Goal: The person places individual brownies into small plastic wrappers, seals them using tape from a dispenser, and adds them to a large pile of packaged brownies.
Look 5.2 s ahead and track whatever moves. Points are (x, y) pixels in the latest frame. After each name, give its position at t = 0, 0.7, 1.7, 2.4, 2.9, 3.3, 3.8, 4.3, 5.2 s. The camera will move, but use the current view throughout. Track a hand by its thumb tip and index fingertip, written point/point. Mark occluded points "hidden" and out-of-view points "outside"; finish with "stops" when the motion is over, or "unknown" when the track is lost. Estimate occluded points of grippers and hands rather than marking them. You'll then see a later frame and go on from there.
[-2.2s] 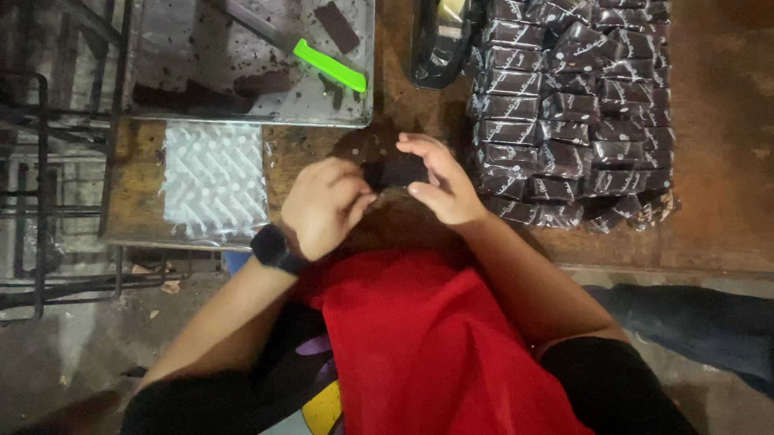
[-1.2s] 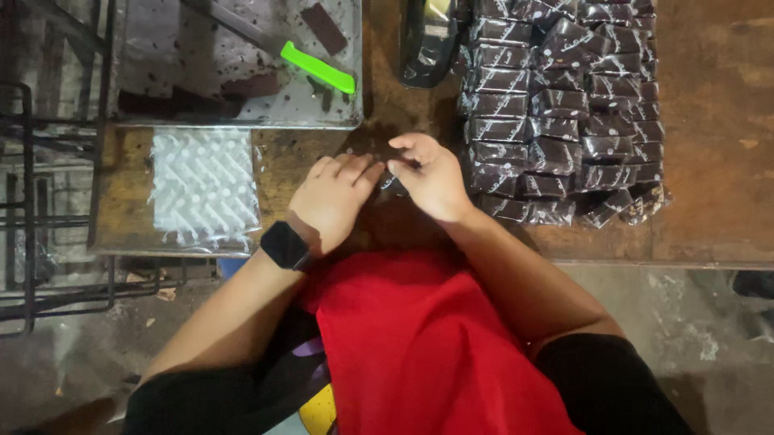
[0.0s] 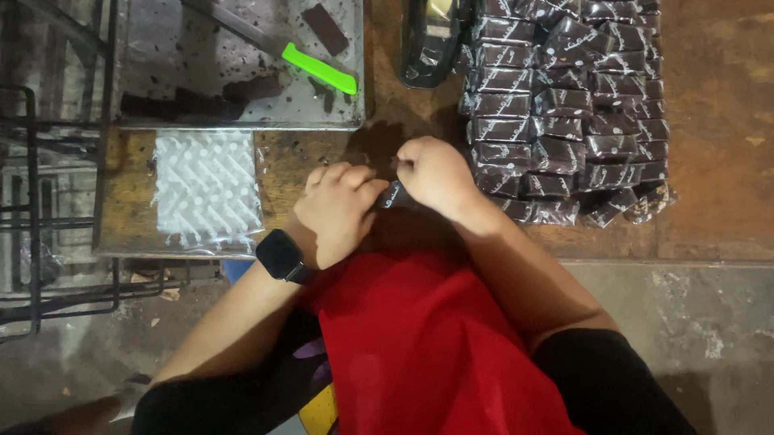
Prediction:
brownie in clear printed plastic wrapper: (389, 193) (384, 207) (378, 206) (381, 213) (378, 196) (402, 198) (385, 194) (384, 207) (396, 204)
left hand: (368, 213)/(385, 183) (367, 212)/(379, 195) (367, 198)/(365, 181) (358, 219)/(371, 203) (380, 204)/(388, 182) (377, 195)/(380, 186) (373, 186)/(368, 176) (371, 191)/(370, 188) (370, 212)/(382, 196)
right hand: (399, 165)/(400, 160) (394, 191)/(394, 189) (404, 209)/(394, 201) (408, 216)/(396, 200) (407, 207)/(398, 198) (407, 213)/(404, 189) (409, 201)/(404, 195) (418, 215)/(402, 201) (416, 219)/(417, 204)

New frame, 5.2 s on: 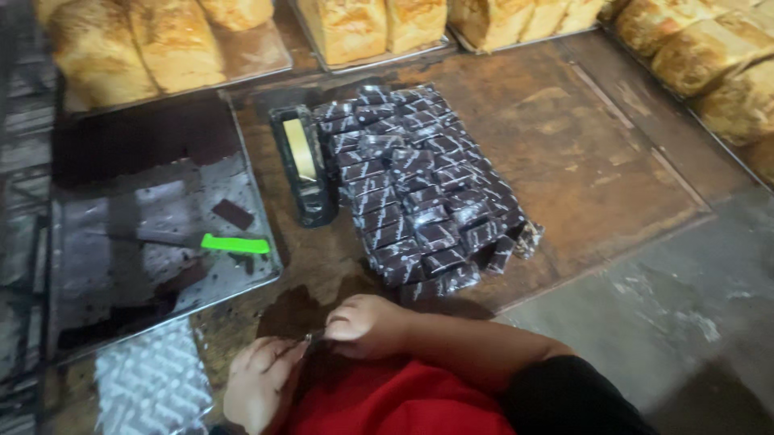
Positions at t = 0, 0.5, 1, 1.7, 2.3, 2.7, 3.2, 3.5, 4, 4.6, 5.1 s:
brownie in clear printed plastic wrapper: (314, 347) (260, 242) (290, 275) (309, 306) (305, 306) (309, 308) (302, 305) (301, 306) (302, 311) (308, 311) (312, 319)
left hand: (296, 365)/(300, 346) (283, 271)/(252, 239) (304, 305)/(255, 259) (315, 336)/(310, 317) (311, 335)/(306, 314) (319, 334)/(302, 319) (309, 333)/(287, 309) (307, 333)/(298, 310) (308, 338)/(303, 312) (318, 333)/(307, 306) (321, 338)/(307, 312)
right hand: (336, 352)/(331, 339) (287, 275)/(292, 271) (318, 283)/(315, 265) (323, 338)/(316, 297) (321, 328)/(308, 306) (315, 321)/(315, 309) (312, 333)/(313, 296) (316, 326)/(310, 300) (313, 332)/(300, 312) (322, 329)/(304, 297) (322, 334)/(306, 304)

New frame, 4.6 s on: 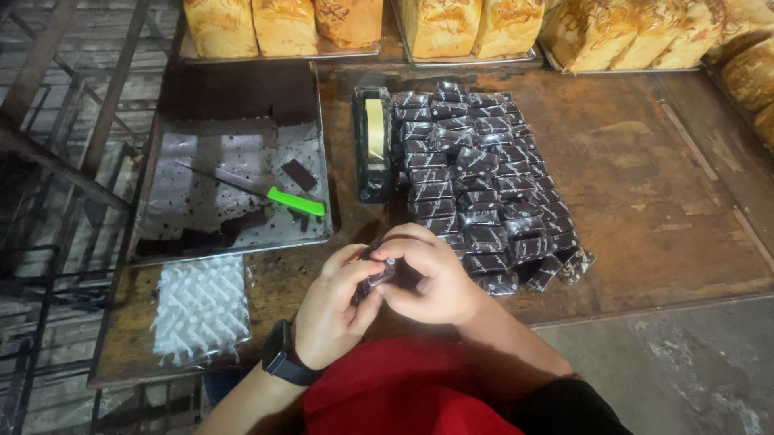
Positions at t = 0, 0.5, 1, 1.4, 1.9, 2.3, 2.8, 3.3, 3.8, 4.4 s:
brownie in clear printed plastic wrapper: (377, 268) (380, 276) (366, 274) (377, 268) (374, 266) (378, 274) (376, 268) (362, 246) (351, 242) (352, 245)
left hand: (379, 292)/(377, 263) (380, 298)/(376, 269) (370, 297)/(356, 270) (376, 299)/(380, 282) (374, 298)/(379, 283) (380, 297)/(376, 280) (381, 290)/(362, 261) (368, 272)/(349, 241) (360, 264)/(336, 225) (358, 265)/(330, 221)
right hand: (385, 289)/(380, 253) (386, 293)/(381, 260) (384, 299)/(394, 261) (379, 303)/(380, 270) (380, 274)/(388, 250) (384, 269)/(379, 263) (393, 285)/(392, 241) (378, 275)/(380, 245) (367, 276)/(367, 235) (371, 274)/(369, 233)

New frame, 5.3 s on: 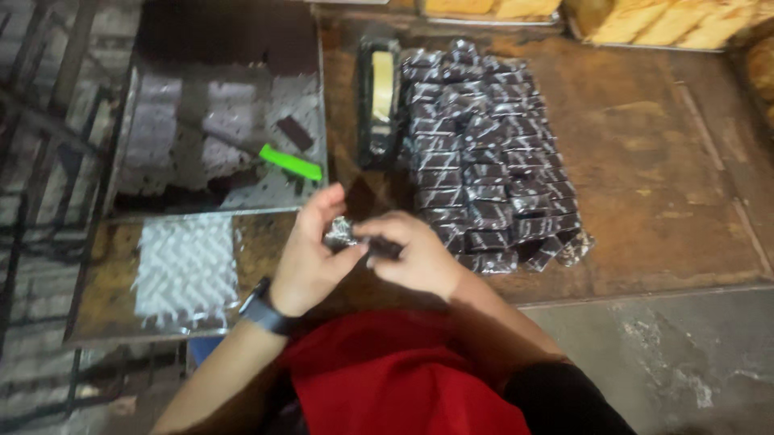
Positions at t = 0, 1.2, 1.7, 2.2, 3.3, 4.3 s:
brownie in clear printed plastic wrapper: (351, 238) (366, 241) (369, 249) (365, 248) (368, 247) (363, 238)
left hand: (363, 249)/(341, 193) (357, 258)/(348, 225) (356, 272)/(348, 231) (358, 271)/(353, 237) (368, 281)/(374, 265) (364, 264)/(347, 219)
right hand: (375, 260)/(362, 229) (373, 229)/(379, 224) (380, 247)/(396, 241) (385, 248)/(392, 235) (380, 275)/(382, 254) (371, 274)/(377, 203)

